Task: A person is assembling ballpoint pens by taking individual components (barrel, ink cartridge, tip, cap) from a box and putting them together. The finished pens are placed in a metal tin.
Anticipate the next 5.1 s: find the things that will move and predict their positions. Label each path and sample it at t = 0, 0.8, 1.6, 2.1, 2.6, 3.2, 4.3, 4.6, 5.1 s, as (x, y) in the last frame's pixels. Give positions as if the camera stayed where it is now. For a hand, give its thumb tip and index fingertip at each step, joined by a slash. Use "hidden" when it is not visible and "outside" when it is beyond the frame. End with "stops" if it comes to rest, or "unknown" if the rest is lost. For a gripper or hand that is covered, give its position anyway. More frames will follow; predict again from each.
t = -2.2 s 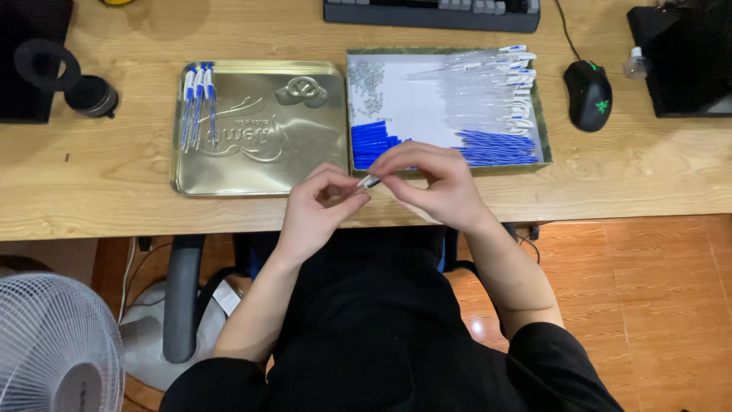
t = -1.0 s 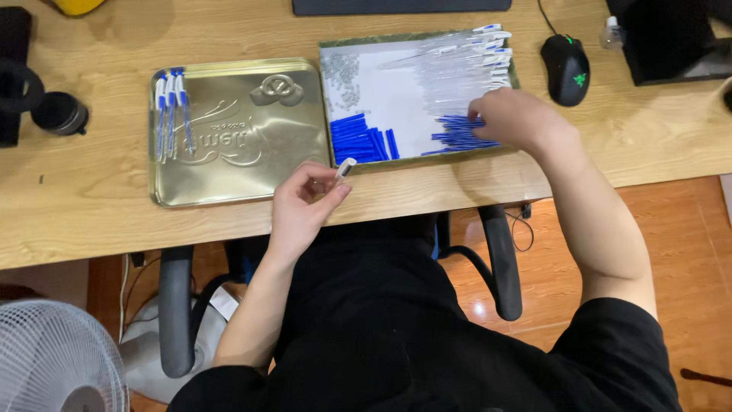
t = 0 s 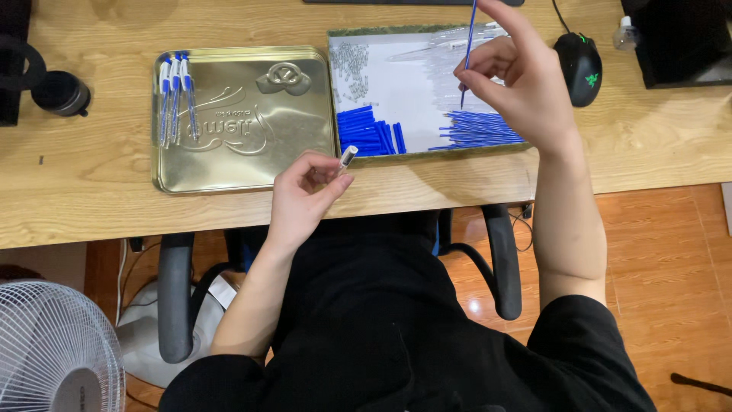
clear pen barrel with white clip: (344, 161) (325, 168) (321, 162) (323, 159) (324, 159) (321, 165) (305, 177) (309, 176) (319, 177)
thin blue ink cartridge: (469, 48) (363, 124) hidden hidden hidden hidden hidden hidden hidden
blue plastic pen plunger: hidden hidden hidden hidden (398, 138) (403, 94) (352, 142) (350, 146) (351, 153)
left hand: (350, 178)/(341, 167) (345, 178)/(332, 162) (340, 172)/(326, 155) (340, 172)/(327, 158) (341, 171)/(328, 157) (344, 179)/(329, 163) (337, 175)/(321, 165) (339, 176)/(323, 163) (344, 177)/(333, 164)
right hand: (461, 74)/(479, 5) (345, 152)/(363, 127) (395, 130)/(393, 120) (389, 118)/(392, 112) (400, 135)/(399, 124) (406, 89)/(415, 75) (362, 140)/(369, 128) (349, 144)/(347, 133) (362, 170)/(350, 155)

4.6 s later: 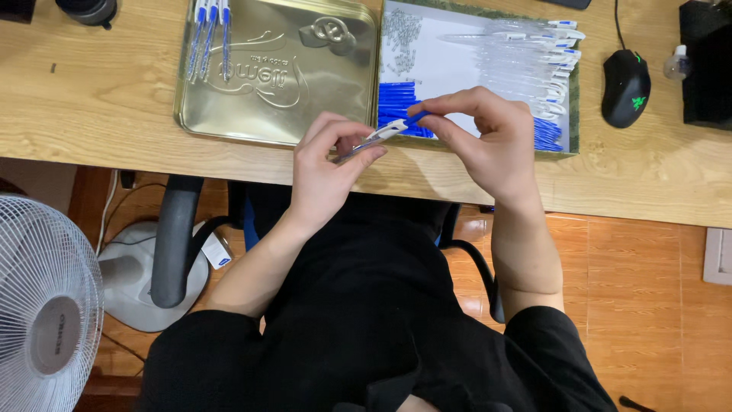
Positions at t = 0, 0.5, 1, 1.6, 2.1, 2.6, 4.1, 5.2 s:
clear pen barrel with white clip: (371, 141) (374, 145) (398, 153) (386, 148) (391, 155) (308, 81) (225, 37) (225, 37)
clear pen barrel with white clip: hidden hidden hidden hidden hidden hidden (494, 57) (326, 106)
blue plastic pen plunger: (414, 119) (404, 127) (430, 148) (421, 135) (424, 156) (329, 56) hidden hidden
left hand: (386, 149)/(372, 132) (387, 151)/(380, 135) (397, 161)/(394, 146) (389, 153)/(387, 130) (393, 158)/(395, 144) (314, 92)/(307, 74) (348, 53)/(339, 63) (345, 121)/(344, 105)
right hand: (412, 116)/(415, 104) (413, 147)/(407, 128) (449, 142)/(434, 136) (443, 152)/(429, 139) (480, 142)/(462, 134) (486, 138)/(470, 134) (481, 44)/(487, 29) (443, 82)/(433, 76)

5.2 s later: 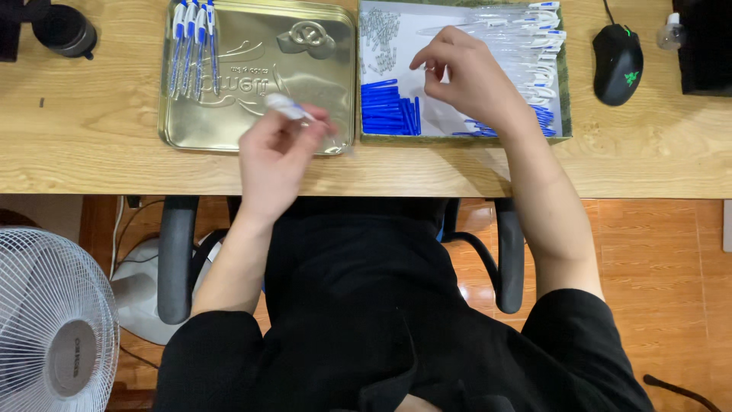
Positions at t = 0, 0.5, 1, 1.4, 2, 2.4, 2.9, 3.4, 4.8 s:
clear pen barrel with white clip: (304, 117) (386, 172) (383, 169) (377, 165) (382, 157) (381, 153) (345, 136) (381, 148) (353, 144)
thin blue ink cartridge: hidden hidden hidden hidden (526, 106) (493, 77) (421, 123) (424, 136) hidden
left hand: (324, 129)/(322, 113) (393, 185)/(400, 154) (392, 181)/(394, 149) (385, 178)/(389, 146) (384, 171)/(389, 144) (384, 166)/(387, 140) (356, 144)/(355, 117) (380, 152)/(385, 131) (368, 146)/(367, 123)
right hand: (424, 78)/(413, 74) (412, 153)/(413, 146) (411, 156)/(406, 150) (520, 131)/(524, 134) (547, 111)/(542, 114) (476, 95)/(496, 74) (437, 124)/(421, 121) (425, 142)/(409, 134) (436, 107)/(435, 99)

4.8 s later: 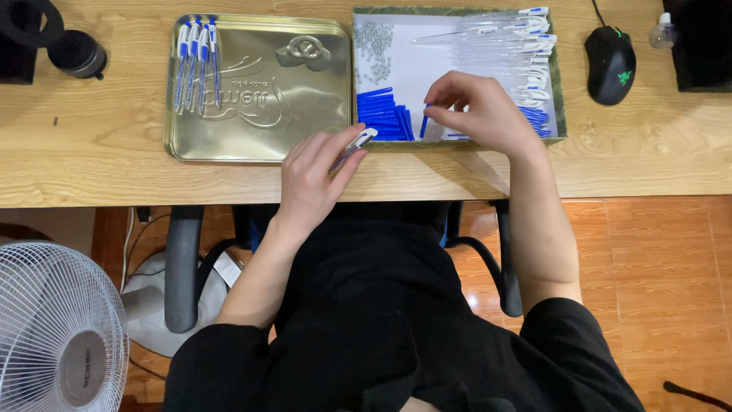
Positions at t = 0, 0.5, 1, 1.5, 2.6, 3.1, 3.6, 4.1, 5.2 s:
clear pen barrel with white clip: (349, 150) (351, 151) (355, 152) (357, 149) (369, 155) (367, 155) (368, 153) (358, 153) (242, 69)
blue plastic pen plunger: (424, 121) (409, 121) (404, 121) (396, 128) (395, 143) (389, 140) (390, 139) (383, 138) (252, 50)
left hand: (363, 151)/(361, 129) (363, 152)/(362, 131) (364, 151)/(363, 132) (361, 148)/(362, 131) (368, 155)/(374, 140) (371, 160)/(369, 139) (370, 160)/(366, 137) (366, 159)/(361, 140) (261, 78)/(243, 79)
right hand: (429, 111)/(428, 105) (424, 115)/(433, 106) (416, 116)/(426, 106) (410, 123)/(419, 114) (389, 148)/(392, 122) (401, 151)/(388, 142) (417, 152)/(398, 138) (423, 150)/(408, 123) (409, 167)/(393, 159)

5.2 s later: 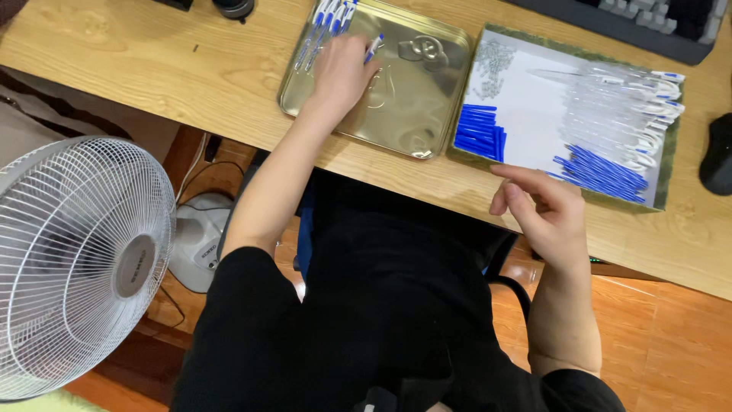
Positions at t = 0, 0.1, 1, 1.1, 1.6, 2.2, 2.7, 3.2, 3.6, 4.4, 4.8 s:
clear pen barrel with white clip: (369, 51) (367, 23) (346, 34) stops
clear pen barrel with white clip: (586, 78) (586, 78) (593, 72) (579, 78) (529, 81) (418, 99) (423, 106) (425, 112) (425, 117) (462, 146) (460, 144)
left hand: (379, 64)/(363, 60) (371, 42)/(358, 21) (401, 60)/(388, 69) (407, 65)/(393, 75) (438, 91)/(443, 113) (423, 96)/(435, 78) (429, 101)/(441, 85) (429, 109)/(442, 91) (430, 113)/(440, 98) (459, 156)/(462, 143) (459, 159)/(459, 141)
right hand: (508, 186)/(494, 173) (497, 189)/(481, 182) (621, 76)/(626, 64) (570, 82)/(574, 68) (518, 75)/(523, 63) (526, 64)/(524, 56) (516, 68)/(518, 57) (530, 82)/(531, 70) (545, 76)/(525, 67) (500, 134)/(500, 129) (568, 149)/(574, 120)

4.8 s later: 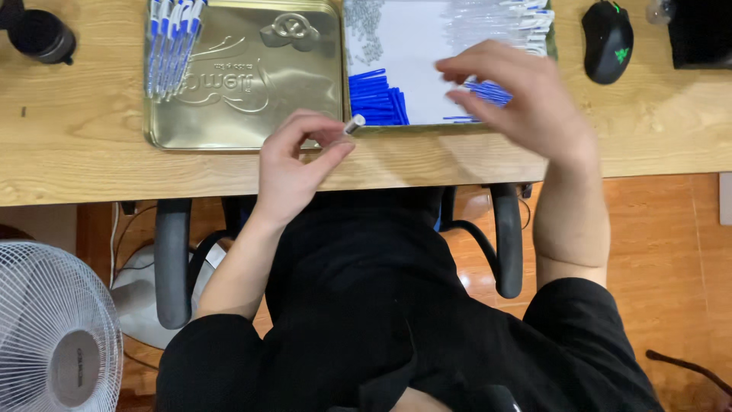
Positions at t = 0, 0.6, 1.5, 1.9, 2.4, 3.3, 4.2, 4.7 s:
clear pen barrel with white clip: (349, 128) (334, 111) (357, 140) stops
thin blue ink cartridge: hidden (499, 85) (466, 78) (339, 152) hidden hidden hidden hidden
blue plastic pen plunger: hidden hidden hidden hidden (403, 100) (421, 87) (401, 108) (390, 119)
left hand: (350, 146)/(342, 128) (341, 136)/(324, 113) (365, 151)/(362, 125) (362, 148)/(358, 123) (365, 148)/(357, 120) (363, 148)/(356, 123) (359, 149)/(356, 126) (356, 146)/(356, 125)
right hand: (447, 102)/(441, 72) (518, 89)/(517, 95) (460, 79)/(527, 29) (406, 107)/(414, 59) (402, 117)/(395, 86) (427, 77)/(442, 63) (405, 100)/(429, 90) (384, 118)/(400, 105)

